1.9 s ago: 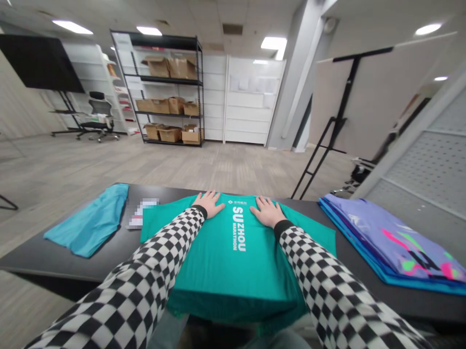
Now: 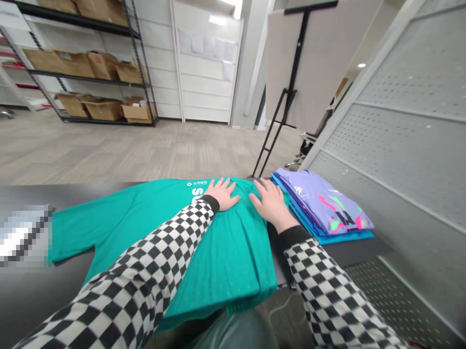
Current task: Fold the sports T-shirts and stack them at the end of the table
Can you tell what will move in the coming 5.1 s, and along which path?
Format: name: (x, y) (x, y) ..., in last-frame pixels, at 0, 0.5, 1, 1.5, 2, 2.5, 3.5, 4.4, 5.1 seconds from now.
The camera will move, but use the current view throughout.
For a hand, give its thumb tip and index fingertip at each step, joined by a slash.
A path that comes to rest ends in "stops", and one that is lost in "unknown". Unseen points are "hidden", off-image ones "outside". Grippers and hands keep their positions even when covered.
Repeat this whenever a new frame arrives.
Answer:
teal green Suzhou Marathon T-shirt: (198, 244) (198, 244) (198, 244) (198, 244) (198, 244) (198, 244) (199, 235) (198, 242) (199, 243)
left hand: (240, 196)/(235, 183) (166, 205)/(157, 191) (119, 224)/(103, 206) (119, 219)/(102, 203) (126, 288)/(132, 249) (103, 302)/(118, 264) (114, 341)/(114, 343) (107, 345)/outside (110, 348)/(113, 342)
right hand: (253, 194)/(256, 181) (248, 203)/(253, 190) (246, 203)/(251, 190) (245, 200)/(246, 187) (243, 259)/(241, 229) (252, 259)/(245, 235) (245, 304)/(250, 308) unknown

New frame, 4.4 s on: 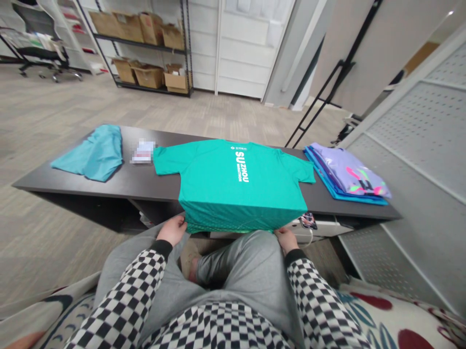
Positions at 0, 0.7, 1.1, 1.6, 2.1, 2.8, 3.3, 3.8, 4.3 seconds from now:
teal green Suzhou Marathon T-shirt: (239, 186) (239, 188) (236, 188) (235, 189) (231, 191) (225, 193) (227, 195) (224, 196) (221, 195)
left hand: (188, 223)/(188, 226) (188, 227)/(188, 226) (187, 234)/(186, 236) (189, 241)/(191, 242) (193, 244)/(195, 244) (204, 244)/(204, 243) (216, 170)/(211, 173) (219, 167)/(212, 171) (208, 158)/(203, 162)

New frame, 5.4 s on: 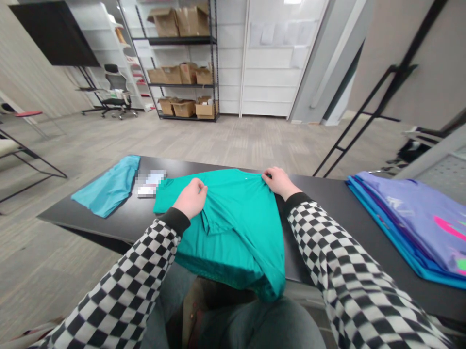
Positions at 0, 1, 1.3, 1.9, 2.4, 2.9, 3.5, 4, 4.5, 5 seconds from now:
teal green Suzhou Marathon T-shirt: (232, 228) (226, 225) (223, 221) (224, 222) (227, 222) (227, 224) (227, 226) stops
left hand: (205, 188)/(205, 190) (213, 227)/(210, 220) (280, 315)/(279, 325) (249, 289)/(249, 305) (270, 283)/(266, 283) (264, 286)/(253, 300) (260, 278)/(251, 300) (246, 282)/(246, 293) unknown

